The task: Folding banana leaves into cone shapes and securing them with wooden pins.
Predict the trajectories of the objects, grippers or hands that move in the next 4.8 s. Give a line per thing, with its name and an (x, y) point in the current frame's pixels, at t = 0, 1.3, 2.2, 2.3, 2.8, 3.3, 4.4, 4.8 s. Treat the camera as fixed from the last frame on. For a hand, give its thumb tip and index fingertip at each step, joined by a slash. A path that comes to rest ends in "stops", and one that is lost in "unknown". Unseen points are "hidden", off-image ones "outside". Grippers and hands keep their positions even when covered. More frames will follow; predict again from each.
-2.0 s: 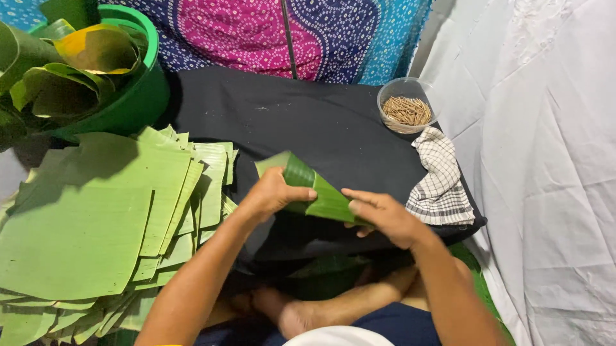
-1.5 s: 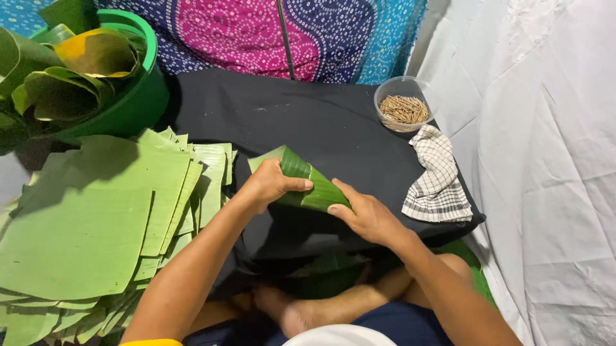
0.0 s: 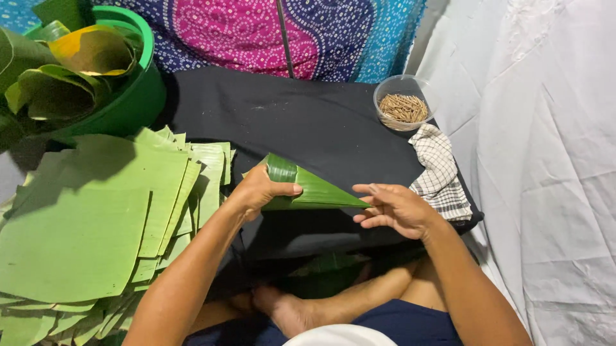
green banana leaf cone: (306, 188) (313, 197) (308, 189) (305, 190) (306, 193) (328, 176) (357, 155) (339, 159)
left hand: (300, 189)/(294, 173) (301, 198)/(302, 184) (318, 201)/(318, 189) (316, 197)/(312, 187) (312, 198)/(306, 187) (334, 178)/(326, 169) (362, 157)/(358, 153) (345, 164)/(344, 161)
right hand: (375, 184)/(356, 187) (374, 181)/(348, 189) (331, 221)/(329, 182) (336, 209)/(325, 181) (333, 221)/(335, 186) (400, 146)/(401, 138) (406, 118)/(401, 113) (380, 173)/(374, 161)

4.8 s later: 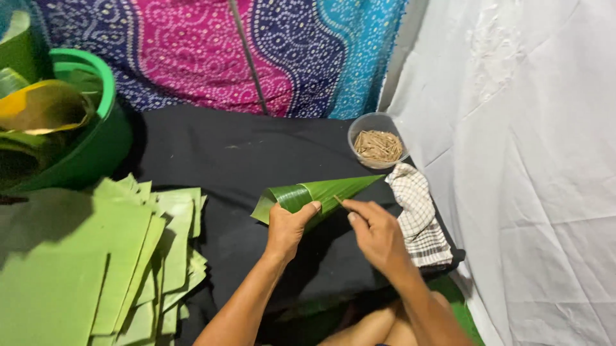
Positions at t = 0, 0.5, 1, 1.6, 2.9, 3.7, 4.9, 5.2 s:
green banana leaf cone: (312, 199) (281, 227) (273, 240) (271, 250) (273, 243) (275, 246) (298, 244) (300, 245)
thin wooden pin: (339, 200) (309, 239) (297, 255) (301, 261) (324, 249) (309, 255) (313, 252) (310, 257)
left hand: (319, 205)/(317, 200) (291, 239)/(290, 236) (286, 254)/(285, 253) (290, 262)/(285, 256) (282, 249)/(281, 247) (297, 256)/(293, 253) (291, 248)/(293, 241) (297, 253)/(297, 245)
right hand: (353, 214)/(347, 201) (318, 253)/(317, 240) (307, 268)/(303, 256) (308, 271)/(306, 259) (313, 250)/(318, 243) (313, 259)/(314, 254) stops

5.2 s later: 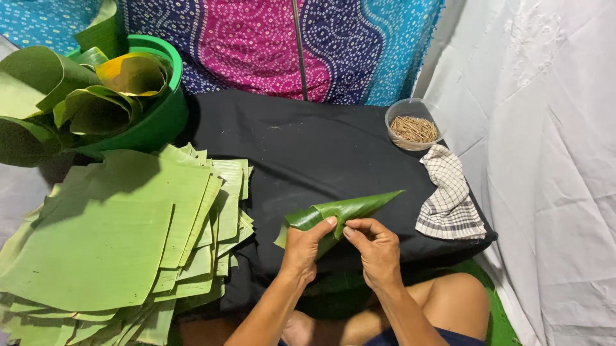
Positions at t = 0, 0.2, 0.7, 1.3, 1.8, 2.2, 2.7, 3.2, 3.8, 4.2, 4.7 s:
green banana leaf cone: (335, 214) (326, 212) (320, 213) (308, 192) (337, 206) (340, 237) (338, 231) (350, 211) (337, 207) (344, 184) (313, 183)
thin wooden pin: (343, 227) (343, 224) (330, 234) (332, 210) (322, 205) (314, 201) (302, 195) (307, 190) hidden hidden hidden
left hand: (334, 220)/(332, 214) (326, 214)/(324, 213) (299, 205)/(297, 196) (317, 212)/(318, 196) (341, 250)/(331, 206) (316, 242)/(337, 231) (322, 255)/(341, 235) (334, 228)/(345, 206) (304, 197)/(311, 166) (336, 237)/(309, 158) (316, 187)/(300, 161)
right hand: (347, 231)/(348, 223) (345, 230)/(351, 222) (362, 235)/(358, 218) (344, 245)/(342, 227) (358, 241)/(356, 209) (356, 247)/(358, 216) (352, 242)/(359, 212) (351, 234)/(358, 208) (358, 206)/(353, 187) (363, 181)/(357, 178) (336, 204)/(338, 179)

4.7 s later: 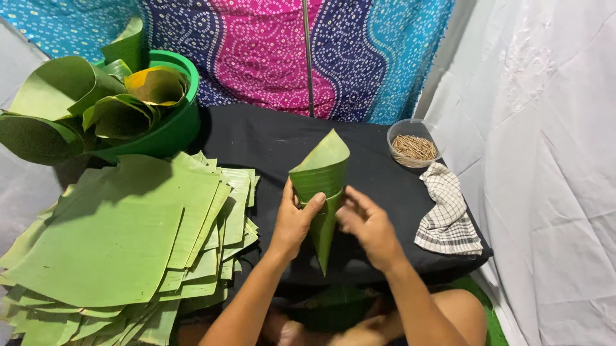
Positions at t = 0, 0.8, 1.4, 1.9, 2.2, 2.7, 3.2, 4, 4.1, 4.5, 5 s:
green banana leaf cone: (321, 192) (329, 194) (329, 196) (325, 197) (319, 184) (327, 199) (295, 201) (314, 237) (311, 237) (261, 210) (88, 95)
left hand: (323, 196)/(308, 171) (315, 214)/(319, 207) (320, 216)/(321, 210) (318, 219)/(308, 203) (329, 231)/(307, 196) (337, 240)/(320, 205) (320, 240)/(311, 213) (312, 255)/(286, 210) (309, 262)/(279, 205) (260, 269)/(210, 189) (43, 144)/(17, 78)
right hand: (342, 214)/(344, 190) (340, 221)/(350, 190) (334, 226)/(343, 196) (331, 230)/(345, 194) (331, 243)/(330, 215) (337, 243)/(335, 230) (335, 248)/(329, 222) (332, 238)/(323, 228) (330, 238)/(321, 226) (287, 205)/(277, 188) (148, 93)/(134, 76)

